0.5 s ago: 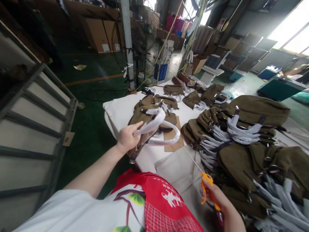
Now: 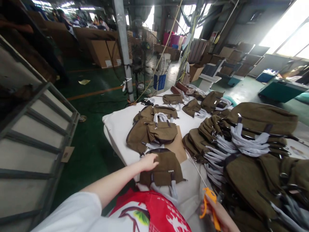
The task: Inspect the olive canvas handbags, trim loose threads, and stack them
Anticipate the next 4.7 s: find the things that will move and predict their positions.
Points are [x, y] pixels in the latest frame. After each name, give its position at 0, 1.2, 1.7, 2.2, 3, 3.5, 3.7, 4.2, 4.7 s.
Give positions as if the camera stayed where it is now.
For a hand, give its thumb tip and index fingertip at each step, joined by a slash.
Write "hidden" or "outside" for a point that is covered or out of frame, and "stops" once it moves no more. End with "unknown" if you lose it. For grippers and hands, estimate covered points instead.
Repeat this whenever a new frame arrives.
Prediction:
orange air blow gun: [211, 198] [202, 192] [202, 192] [202, 192] [202, 192] [202, 192] [202, 192] [202, 192] [203, 195]
small olive canvas handbag: [162, 132] [187, 185] [177, 219] [178, 205] [173, 209] [177, 208] [176, 203] [166, 191] [152, 154]
left hand: [157, 164]/[157, 157] [168, 188]/[174, 179] [155, 195]/[166, 190] [181, 184]/[176, 197] [184, 183]/[177, 191] [181, 183]/[173, 191] [177, 176]/[170, 184] [159, 171]/[161, 169] [146, 145]/[147, 142]
right hand: [205, 194]/[203, 202] [194, 174]/[194, 175] outside [223, 227]/[212, 191] [173, 216]/[171, 216] [206, 197]/[202, 192] [188, 203]/[184, 193] [181, 203]/[179, 201] [207, 199]/[206, 195]

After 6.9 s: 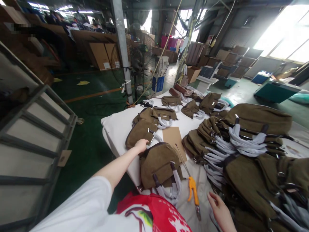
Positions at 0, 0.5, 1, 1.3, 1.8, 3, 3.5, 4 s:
large olive canvas handbag: [140, 133] [136, 130] [129, 170] [143, 185] [144, 192] [146, 200] [145, 177] [105, 156]
left hand: [147, 145]/[149, 143] [141, 138]/[141, 139] [145, 144]/[142, 146] [167, 168]/[165, 180] [170, 177]/[164, 190] [161, 174]/[151, 184] [127, 155]/[130, 150] [82, 152]/[86, 137]
right hand: [207, 196]/[207, 195] [200, 205]/[199, 207] [185, 198]/[184, 183] [157, 218]/[158, 209] [169, 223]/[169, 223] [170, 202]/[165, 198] [184, 197]/[178, 192] [199, 198]/[197, 198]

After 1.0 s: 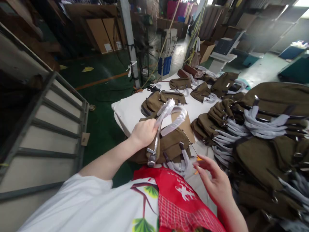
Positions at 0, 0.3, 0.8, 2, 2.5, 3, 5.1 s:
large olive canvas handbag: [145, 145] [157, 157] [158, 161] [159, 167] [158, 151] [121, 133] [169, 136]
left hand: [157, 123]/[154, 126] [178, 146]/[175, 156] [181, 153]/[176, 163] [175, 149]/[166, 157] [142, 133]/[144, 128] [102, 129]/[103, 116] [158, 109]/[159, 111]
right hand: [197, 169]/[195, 157] [172, 181]/[171, 176] [182, 185]/[182, 186] [181, 172]/[176, 169] [195, 168]/[189, 165] [205, 172]/[203, 171] [199, 161]/[198, 162]

